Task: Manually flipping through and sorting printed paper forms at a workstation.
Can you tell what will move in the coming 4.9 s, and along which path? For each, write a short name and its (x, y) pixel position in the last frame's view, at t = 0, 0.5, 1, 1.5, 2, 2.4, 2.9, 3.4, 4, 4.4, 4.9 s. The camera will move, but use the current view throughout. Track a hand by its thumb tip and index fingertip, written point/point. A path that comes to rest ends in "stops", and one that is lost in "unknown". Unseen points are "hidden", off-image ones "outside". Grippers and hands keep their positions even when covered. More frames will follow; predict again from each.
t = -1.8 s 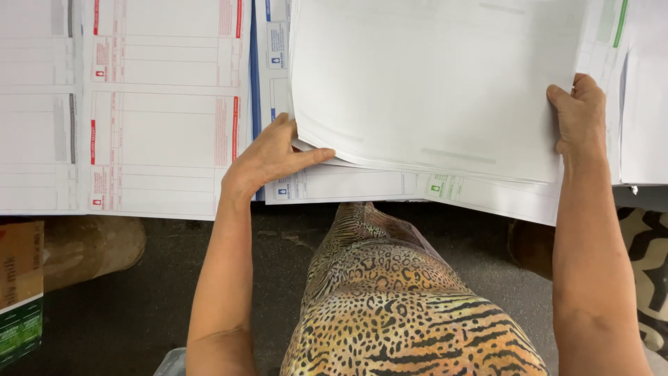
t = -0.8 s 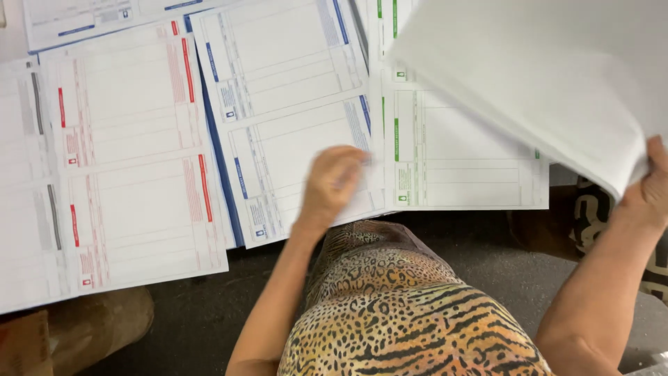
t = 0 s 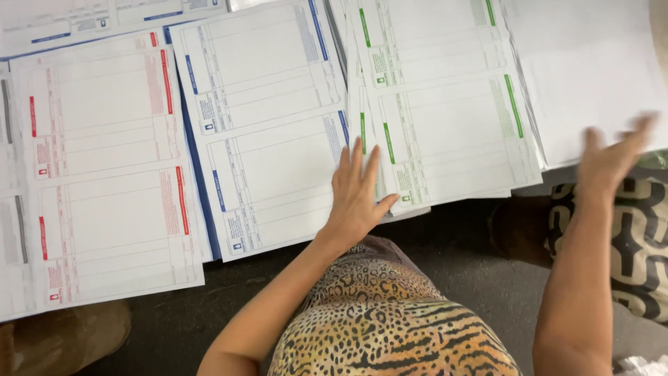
orange-topped set of forms: hidden hidden hidden hidden outside outside outside outside (11, 184) (4, 177) outside
stack of green-printed forms: (444, 89) (430, 91) (408, 81) (295, 177) stops
left hand: (401, 198)/(378, 147) (393, 203)/(387, 179) (387, 216)/(389, 191) (142, 249)/(141, 222) outside outside outside outside outside outside outside
right hand: (579, 135)/(629, 120) (470, 149)/(499, 117) (416, 150)/(435, 117) (289, 152)/(305, 167) (151, 219)/(147, 187) (81, 221)/(76, 199) outside (0, 299)/outside (4, 301)/(8, 295) outside/(12, 279) outside

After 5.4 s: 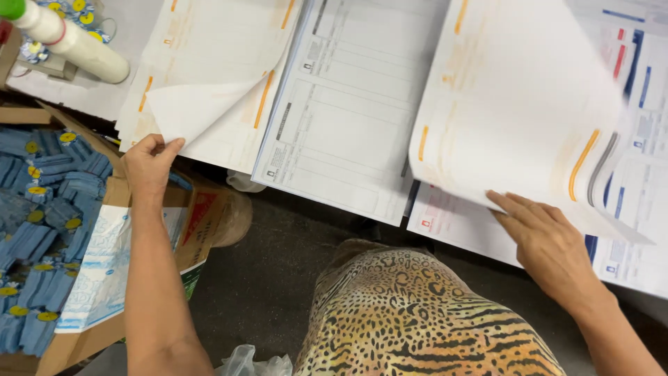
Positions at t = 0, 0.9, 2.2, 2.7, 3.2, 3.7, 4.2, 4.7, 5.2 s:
orange-topped set of forms: (517, 110) (548, 130) outside outside outside (661, 172) outside outside outside
orange-topped set of forms: (219, 63) (340, 102) (331, 95) (492, 139) (495, 131) (500, 122) (618, 163) (663, 174) (659, 170)
left hand: (180, 142)/(171, 143) (343, 216)/(349, 197) (350, 164)/(355, 145) (487, 244)/(498, 230) (493, 225)/(492, 219) (479, 195)/(469, 193) (614, 253)/(645, 253) (639, 284)/(636, 274) (640, 268)/(623, 261)
right hand: (532, 227)/(501, 208) (513, 238)/(522, 235) outside (634, 289)/(655, 287) (647, 284)/(649, 278) outside outside outside outside

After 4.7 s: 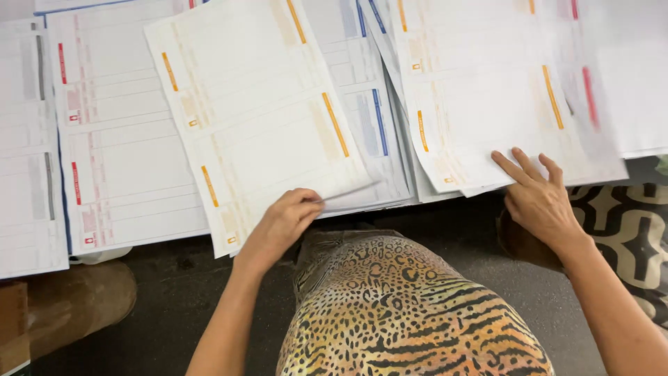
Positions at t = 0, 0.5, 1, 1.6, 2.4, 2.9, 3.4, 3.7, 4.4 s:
orange-topped set of forms: (480, 68) (488, 80) (508, 93) (366, 97) (435, 5) (435, 70) (458, 57) (472, 49) (431, 50)
orange-topped set of forms: (256, 113) (250, 111) (266, 112) (245, 121) hidden hidden hidden hidden hidden
left hand: (319, 215)/(322, 206) (310, 201)/(300, 200) (307, 195)/(309, 186) (346, 208)/(357, 198) (432, 199)/(441, 188) (431, 147)/(428, 135) (295, 49)/(144, 14) (288, 51)/(249, 1) (278, 59)/outside
right hand: (512, 193)/(515, 197) (501, 188)/(504, 180) (538, 142)/(543, 132) (361, 216)/(340, 179) (443, 97)/(403, 84) (462, 137)/(447, 122) unknown

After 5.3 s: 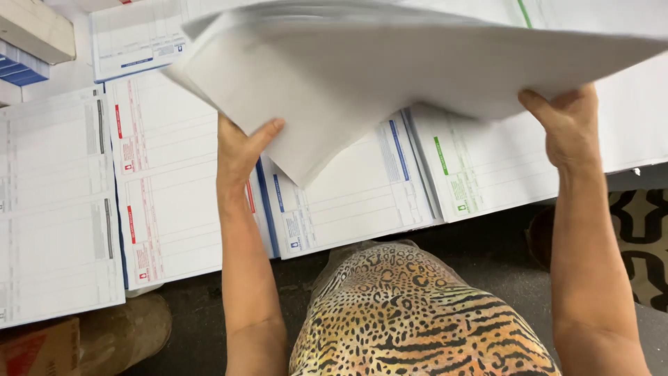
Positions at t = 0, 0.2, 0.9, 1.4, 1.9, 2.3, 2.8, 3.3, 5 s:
orange-topped set of forms: (391, 73) (397, 81) (388, 118) (398, 119) (404, 76) (527, 92) outside outside hidden
left hand: (275, 122)/(248, 93) (261, 87)/(241, 60) (270, 103)/(261, 90) (283, 103)/(253, 70) (257, 77)/(217, 33) (321, 123)/(323, 93) (382, 188)/(387, 171) (399, 188)/(405, 170) (368, 126)/(342, 94)
right hand: (530, 91)/(551, 62) (532, 68)/(552, 39) (498, 98)/(504, 98) (511, 116)/(522, 91) (524, 125)/(539, 111) (619, 134)/(644, 117) outside (502, 236)/(491, 199) unknown

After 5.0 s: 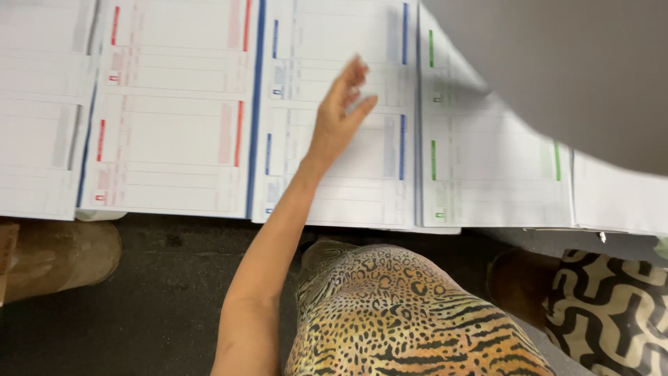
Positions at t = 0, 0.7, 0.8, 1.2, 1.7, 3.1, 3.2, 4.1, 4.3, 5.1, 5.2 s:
thick stack of collated forms: hidden (319, 158) (304, 135) (317, 133) (321, 140) (333, 141) (307, 136) (327, 144) (328, 123) (334, 127) (339, 109)
left hand: (374, 101)/(357, 61) (79, 144)/(66, 98) (92, 115)/(80, 74) (224, 79)/(215, 57) (216, 77)/(208, 84) (221, 135)/(247, 100) (220, 111)/(216, 95) (240, 112)/(232, 83) (224, 97)/(221, 98) (149, 105)/(118, 59) (151, 81)/(130, 60)

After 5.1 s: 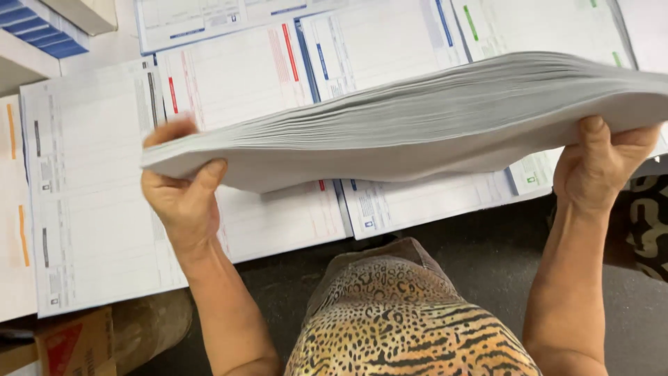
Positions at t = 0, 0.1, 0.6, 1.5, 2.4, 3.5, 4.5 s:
thick stack of collated forms: (407, 131) (401, 112) (435, 46) (352, 114) (360, 129) (382, 40) (588, 66)
left hand: (223, 161)/(184, 126) (212, 137)/(190, 123) (229, 16)/(211, 3) (270, 78)/(252, 59) (305, 97)/(278, 65) (288, 86)/(283, 74) (518, 77)/(505, 75)
right hand: (588, 120)/(610, 96) (598, 114)/(607, 103) (627, 64)/(642, 51) (404, 66)/(417, 42) (387, 78)/(388, 40) (479, 74)/(511, 42) (659, 50)/(657, 38)

